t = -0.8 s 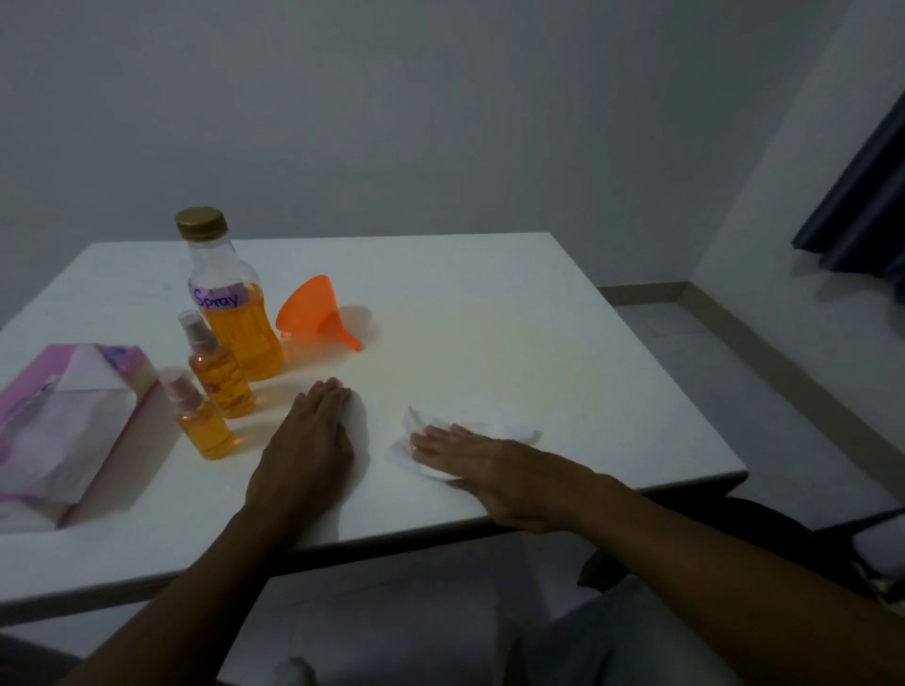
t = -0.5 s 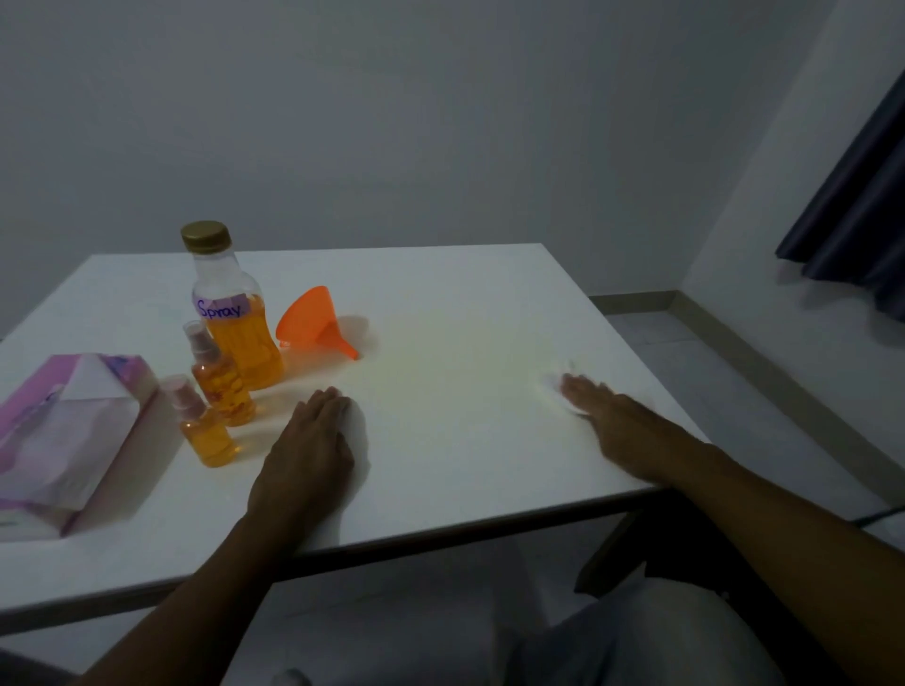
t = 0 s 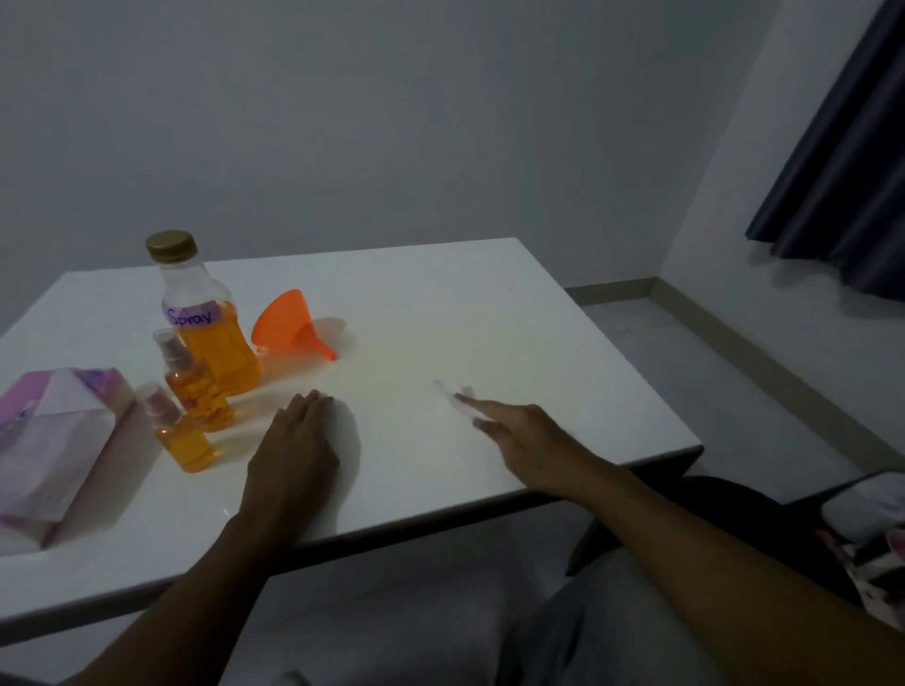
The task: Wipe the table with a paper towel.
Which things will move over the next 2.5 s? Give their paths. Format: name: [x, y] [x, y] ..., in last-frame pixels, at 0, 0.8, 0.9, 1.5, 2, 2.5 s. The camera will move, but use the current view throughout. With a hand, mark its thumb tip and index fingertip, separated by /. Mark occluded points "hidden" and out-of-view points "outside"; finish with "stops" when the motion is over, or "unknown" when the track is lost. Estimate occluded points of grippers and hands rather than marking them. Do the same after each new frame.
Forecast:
white paper towel: [460, 402] [780, 494] [759, 518] [712, 587] hidden hidden
left hand: [330, 436]/[327, 396] [661, 432]/[656, 398] [662, 435]/[655, 402] [657, 432]/[659, 408] [498, 428]/[496, 400] [348, 451]/[338, 408]
right hand: [485, 420]/[463, 389] [781, 526]/[780, 478] [763, 541]/[759, 511] [724, 559]/[718, 550] [573, 422]/[545, 395] [422, 430]/[439, 388]

